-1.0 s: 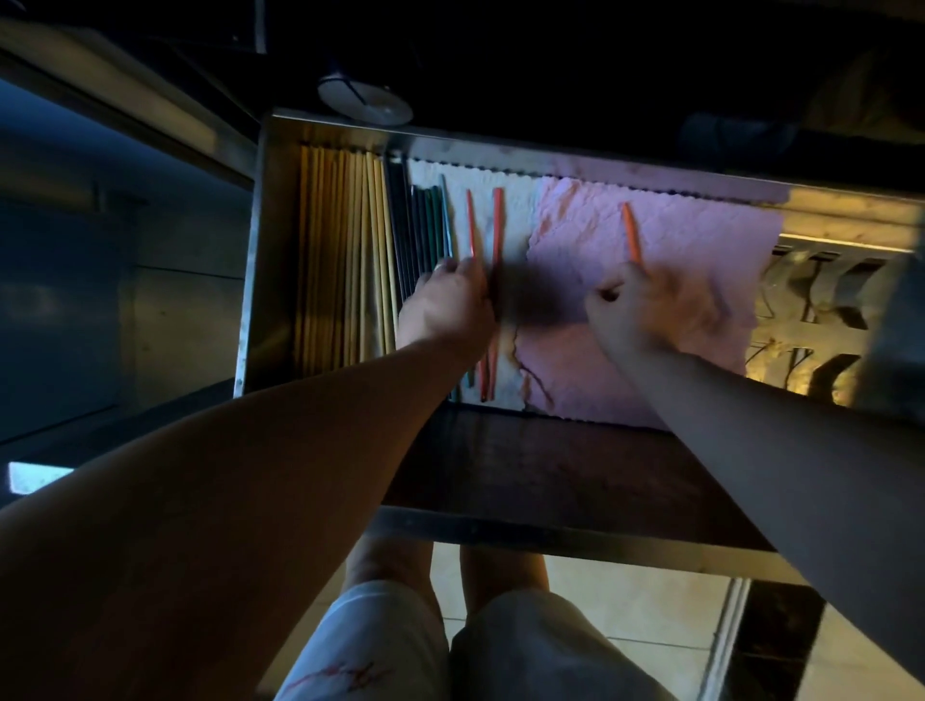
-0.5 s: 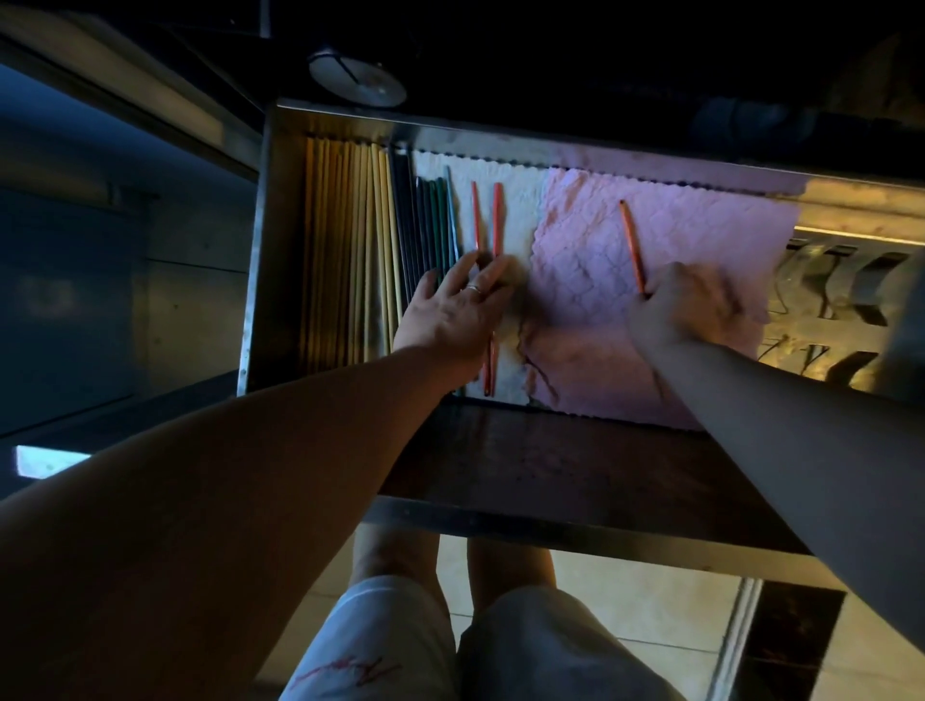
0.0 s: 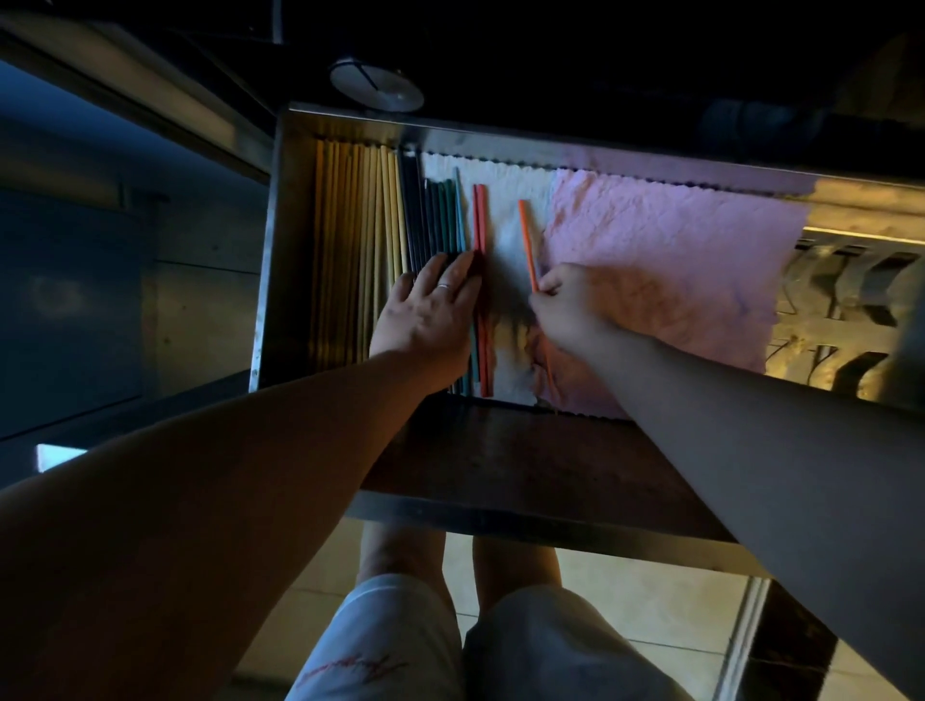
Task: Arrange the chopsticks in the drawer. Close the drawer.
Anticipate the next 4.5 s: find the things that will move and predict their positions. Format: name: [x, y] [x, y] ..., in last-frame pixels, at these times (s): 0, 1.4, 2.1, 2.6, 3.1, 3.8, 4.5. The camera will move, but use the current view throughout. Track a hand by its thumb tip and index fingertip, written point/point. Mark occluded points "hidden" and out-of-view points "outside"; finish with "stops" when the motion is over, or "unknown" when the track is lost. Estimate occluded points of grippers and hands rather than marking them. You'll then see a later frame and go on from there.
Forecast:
orange chopstick: [536, 295] [495, 302] [495, 302] [495, 302] [495, 302] hidden hidden
stainless steel drawer: [629, 321] [629, 321] [807, 432] [782, 416] [794, 394] [817, 156] [789, 109]
left hand: [460, 320]/[480, 262] [460, 337]/[465, 270] [525, 586]/[510, 509] [446, 542]/[496, 540] [427, 483]/[549, 481] [465, 185]/[530, 215] [418, 84]/[552, 64]
right hand: [536, 301]/[537, 301] [519, 316]/[518, 293] [715, 557]/[678, 522] outside/[757, 576] outside/[775, 526] outside/[887, 251] outside/[918, 111]

